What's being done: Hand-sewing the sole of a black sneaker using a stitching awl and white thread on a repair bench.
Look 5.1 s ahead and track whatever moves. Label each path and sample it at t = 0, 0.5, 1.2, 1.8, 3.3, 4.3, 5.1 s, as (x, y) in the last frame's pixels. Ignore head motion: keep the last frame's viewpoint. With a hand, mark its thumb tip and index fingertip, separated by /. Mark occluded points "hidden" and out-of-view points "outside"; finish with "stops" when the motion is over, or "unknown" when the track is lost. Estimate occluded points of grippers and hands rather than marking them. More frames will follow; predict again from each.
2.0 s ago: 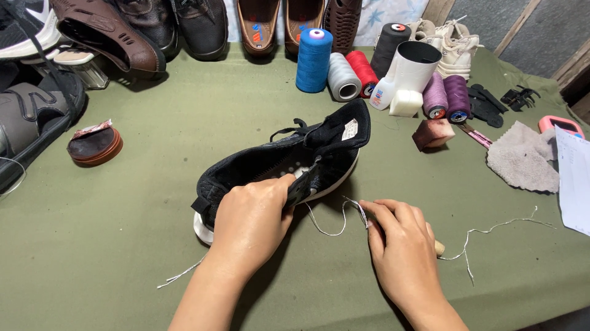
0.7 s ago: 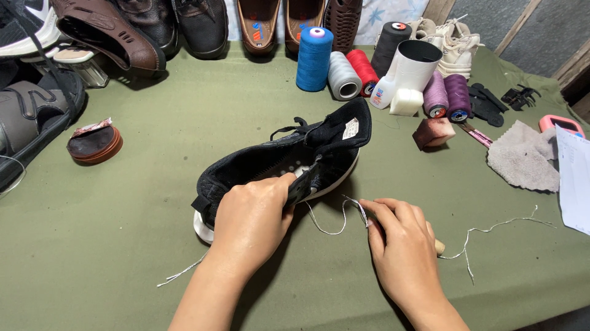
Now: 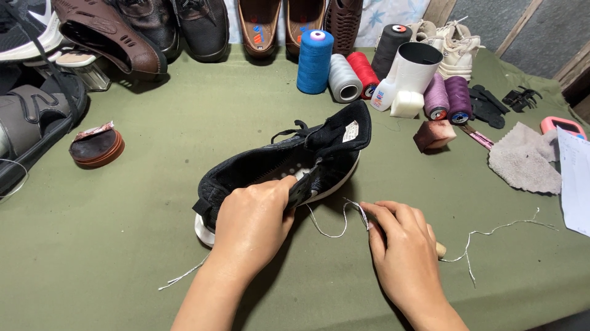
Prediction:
wooden-handled stitching awl: (415, 237) (415, 237) (403, 231) stops
white stitching thread: (328, 235) (328, 235) (316, 221) (316, 230) (324, 235) (322, 252) (334, 262)
left hand: (283, 209)/(286, 204) (283, 209)/(283, 206) (282, 211)/(282, 203) (285, 223)/(283, 200) (212, 258)/(231, 272) (206, 291)/(214, 302) (119, 271)/(112, 256)
right hand: (372, 226)/(362, 207) (373, 226)/(362, 207) (329, 228)/(324, 208) (316, 244)/(312, 226) (341, 267)/(330, 270) (339, 304)/(343, 316) (387, 318)/(375, 302)

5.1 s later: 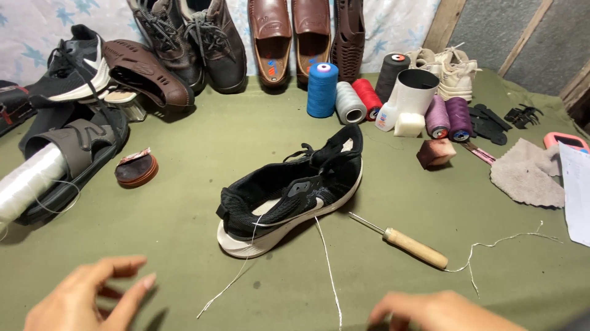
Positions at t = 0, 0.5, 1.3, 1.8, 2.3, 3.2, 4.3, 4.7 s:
black sneaker with white sole: (292, 198) (297, 188) (306, 198) (306, 199) (306, 200) (308, 201) (300, 210) (300, 212)
wooden-handled stitching awl: (406, 243) (402, 235) (385, 258) (367, 255) (357, 251) (350, 253) (351, 266) (356, 271)
left hand: (153, 279)/(147, 266) (297, 223)/(275, 177) (304, 205)/(303, 194) (304, 207)/(305, 198) (304, 208)/(305, 199) (308, 219)/(300, 206) (318, 245)/(317, 249) (315, 254)/(317, 244)
right hand: (392, 327)/(381, 312) (396, 244)/(396, 222) (378, 263)/(371, 243) (361, 258)/(354, 238) (355, 259)/(351, 234) (346, 260)/(354, 254) (352, 253)/(341, 266) (356, 254)/(336, 258)

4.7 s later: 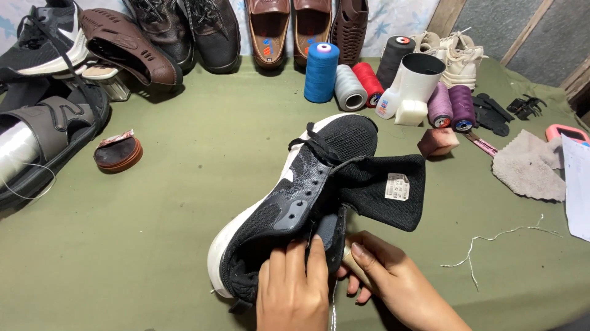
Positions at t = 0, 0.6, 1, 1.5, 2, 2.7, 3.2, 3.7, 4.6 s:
wooden-handled stitching awl: (353, 264) (350, 263) (351, 259) (358, 254) (360, 257) (359, 255) (352, 252) (351, 253) (349, 263)
white stitching thread: (334, 302) (335, 295) (335, 293) (332, 293) (332, 297) (333, 296) (332, 291) (333, 290) (335, 313)
left hand: (313, 248)/(314, 237) (283, 242)/(292, 224) (280, 238)/(288, 225) (294, 239)/(298, 230) (290, 244)/(298, 228) (289, 246)/(301, 233) (299, 235)/(303, 237) (298, 232)/(303, 232) (305, 233)/(308, 233)
right hand: (354, 248)/(333, 250) (354, 248)/(335, 252) (353, 251)/(338, 253) (359, 252)/(344, 252) (374, 252)/(353, 241) (373, 250)/(352, 243) (358, 251)/(345, 250) (354, 256)/(345, 249) (340, 259)/(332, 241)

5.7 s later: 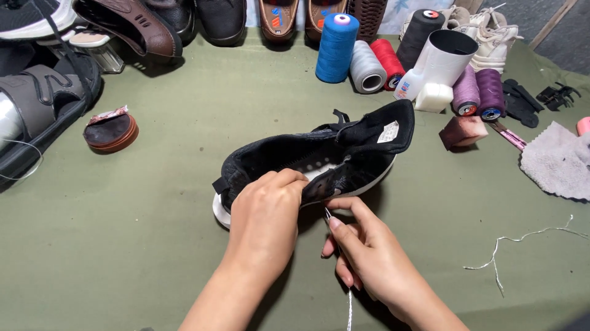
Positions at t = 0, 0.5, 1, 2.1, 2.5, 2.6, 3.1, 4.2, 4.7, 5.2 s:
black sneaker with white sole: (312, 170) (316, 168) (297, 153) stops
wooden-handled stitching awl: (339, 234) (354, 263) (376, 265) (361, 239) (358, 239) (359, 240) (349, 229) (377, 250) (433, 227) (435, 213)
white stitching thread: (350, 308) (349, 310) (326, 212) (327, 200) (326, 200) (327, 201) (324, 200) (332, 182) (338, 198) (339, 195)
left hand: (286, 207)/(306, 190) (277, 203)/(298, 194) (273, 188)/(290, 185) (278, 194)/(281, 195) (277, 194)/(281, 196) (278, 193)/(281, 196) (275, 195)/(282, 196) (273, 196)/(280, 195) (273, 197)/(281, 198) (278, 185)/(275, 181)
right hand: (333, 220)/(323, 210) (335, 228)/(325, 215) (343, 241)/(331, 226) (342, 226)/(336, 216) (339, 228)/(334, 217) (339, 228)/(334, 217) (341, 224)/(334, 219) (358, 218)/(350, 204) (410, 218)/(437, 189) (394, 225)/(393, 188)

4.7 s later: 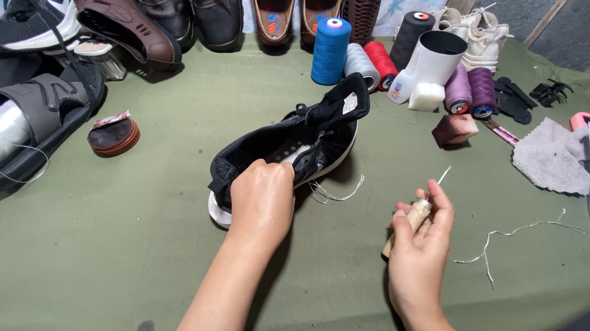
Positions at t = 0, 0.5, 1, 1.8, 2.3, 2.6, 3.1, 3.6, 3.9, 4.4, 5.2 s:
black sneaker with white sole: (288, 156) (287, 155) (289, 202) (287, 201) (285, 202) (282, 202) (282, 199) (285, 200) (285, 200) (285, 200) (289, 170)
wooden-handled stitching awl: (414, 219) (402, 200) (409, 202) (402, 210) stops
white stitching thread: (332, 196) (333, 193) (333, 193) (311, 173) (309, 186) (298, 192) (306, 207) (310, 207) (309, 197) (307, 224) (308, 193)
left hand: (269, 196)/(277, 196) (274, 185)/(271, 181) (292, 198)/(293, 192) (298, 205)/(297, 191) (298, 206)/(298, 192) (297, 205)/(298, 189) (295, 205)/(299, 196) (278, 230)/(278, 225) (278, 254)/(273, 246) (275, 256)/(274, 252) (290, 226)/(287, 222)
right hand: (402, 214)/(428, 186) (387, 222)/(385, 185) (398, 229)/(385, 182) (329, 181)/(324, 191) (333, 205)/(332, 220) (314, 235)/(311, 243) (333, 249)/(323, 251) (345, 224)/(329, 236) (343, 213)/(326, 230) (320, 245)/(309, 258) (316, 218)/(304, 226)

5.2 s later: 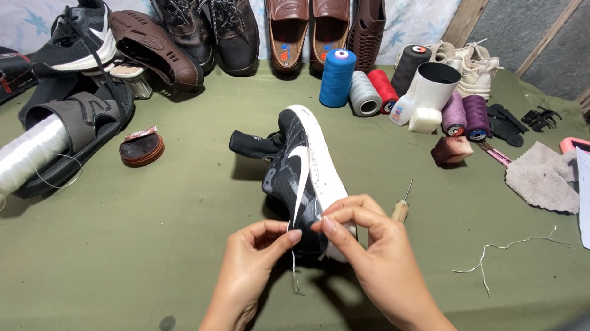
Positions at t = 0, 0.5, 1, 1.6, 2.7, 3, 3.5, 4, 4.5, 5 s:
black sneaker with white sole: (304, 179) (308, 170) (309, 170) (307, 171) (299, 177) (295, 180) (293, 182) (293, 181) (298, 180) (298, 180)
white stitching thread: (316, 204) (319, 196) (317, 210) (318, 207) (317, 202) (314, 203) (313, 208) (313, 208) (326, 201) (364, 205)
left hand: (300, 233)/(297, 230) (289, 220)/(296, 215) (285, 219)/(294, 219) (290, 218)/(296, 225) (264, 214)/(272, 220) (280, 215)/(287, 224) (286, 214)/(286, 230) (288, 214)/(286, 232) (244, 231)/(256, 244) (280, 220)/(267, 211)
right hand: (326, 222)/(315, 230) (323, 212)/(316, 225) (323, 236)/(324, 250) (327, 237)/(318, 252) (323, 226)/(325, 250) (319, 228)/(327, 253) (317, 227)/(325, 253) (316, 227)/(326, 253) (352, 213)/(347, 235) (383, 203)/(387, 228)

